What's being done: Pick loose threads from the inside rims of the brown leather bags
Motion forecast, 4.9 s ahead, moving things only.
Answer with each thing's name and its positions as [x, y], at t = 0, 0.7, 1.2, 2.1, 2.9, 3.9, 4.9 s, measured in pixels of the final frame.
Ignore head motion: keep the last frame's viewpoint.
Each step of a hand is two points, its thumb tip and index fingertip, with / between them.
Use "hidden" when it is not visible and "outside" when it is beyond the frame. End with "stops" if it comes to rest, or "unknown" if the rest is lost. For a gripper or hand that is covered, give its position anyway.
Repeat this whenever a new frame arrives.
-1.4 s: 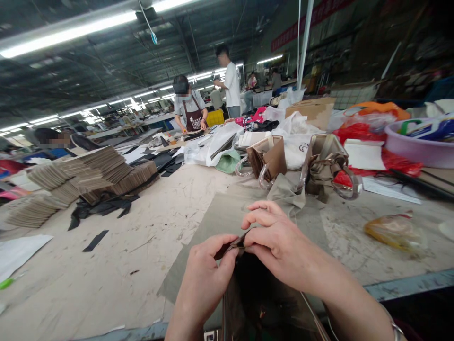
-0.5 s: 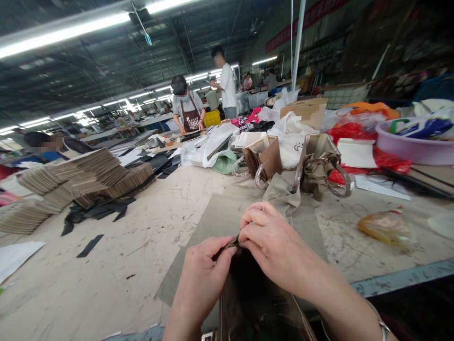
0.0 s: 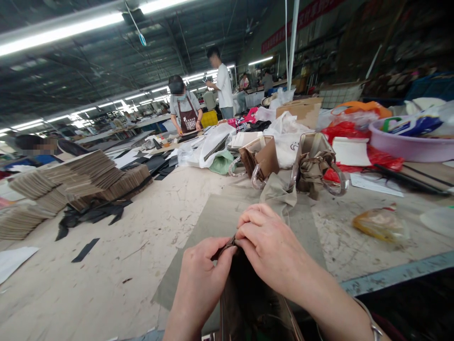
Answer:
brown leather handbag: [255, 303] [256, 302] [265, 293] [267, 293] [266, 291] [270, 292] [270, 293]
left hand: [231, 247]/[237, 243] [230, 247]/[236, 243] [227, 245]/[233, 245] [232, 246]/[238, 247] [236, 237]/[241, 237] stops
right hand: [239, 235]/[240, 246] [241, 236]/[241, 247] [252, 233]/[247, 228] [256, 231]/[247, 234] [252, 229]/[243, 231] [251, 229]/[243, 233] [248, 229]/[246, 236]

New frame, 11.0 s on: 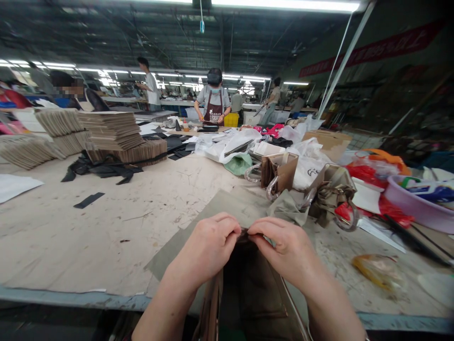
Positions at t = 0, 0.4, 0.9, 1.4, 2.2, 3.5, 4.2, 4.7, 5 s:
left hand: [235, 232]/[240, 239] [234, 232]/[240, 239] [234, 232]/[238, 241] [233, 236]/[238, 244] stops
right hand: [256, 235]/[248, 238] [254, 235]/[246, 237] [256, 235]/[248, 240] [253, 236]/[245, 241] [250, 239]/[239, 244] [248, 242]/[243, 241] [248, 238]/[242, 242] [247, 238]/[243, 246] [251, 238]/[246, 246]

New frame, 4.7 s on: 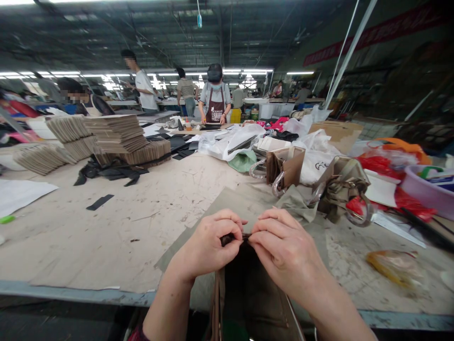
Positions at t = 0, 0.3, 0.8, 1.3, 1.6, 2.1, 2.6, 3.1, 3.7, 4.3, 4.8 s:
left hand: [236, 238]/[243, 245] [237, 237]/[243, 241] [240, 233]/[245, 236] [241, 229]/[246, 234] [243, 234]/[249, 244] [242, 235]/[246, 244] [241, 237]/[247, 244] [241, 240]/[251, 240] [243, 233]/[249, 238] [242, 231]/[247, 238] [236, 232]/[243, 231]
right hand: [253, 236]/[250, 245] [258, 237]/[253, 245] [257, 234]/[251, 239] [256, 231]/[249, 235] [260, 231]/[252, 238] [256, 234]/[250, 240] [258, 236]/[253, 241] [257, 235]/[255, 243] [260, 234]/[257, 240] [253, 234]/[248, 237] [253, 231]/[249, 238]

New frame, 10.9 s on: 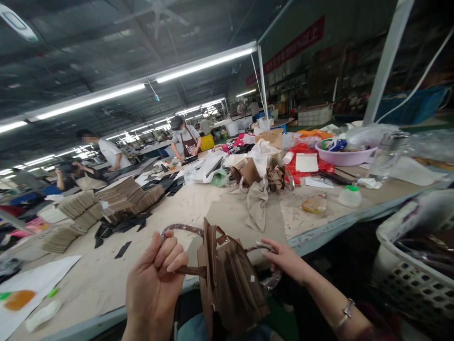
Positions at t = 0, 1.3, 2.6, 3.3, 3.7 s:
brown leather handbag: [231, 282] [220, 228] [216, 235] [218, 235] [219, 232]
left hand: [162, 236]/[164, 236] [214, 232]/[209, 215] [209, 226]/[214, 221] stops
right hand: [264, 245]/[259, 238] [225, 245]/[215, 240] [214, 221]/[212, 223] [216, 222]/[219, 227] [218, 224]/[212, 226]

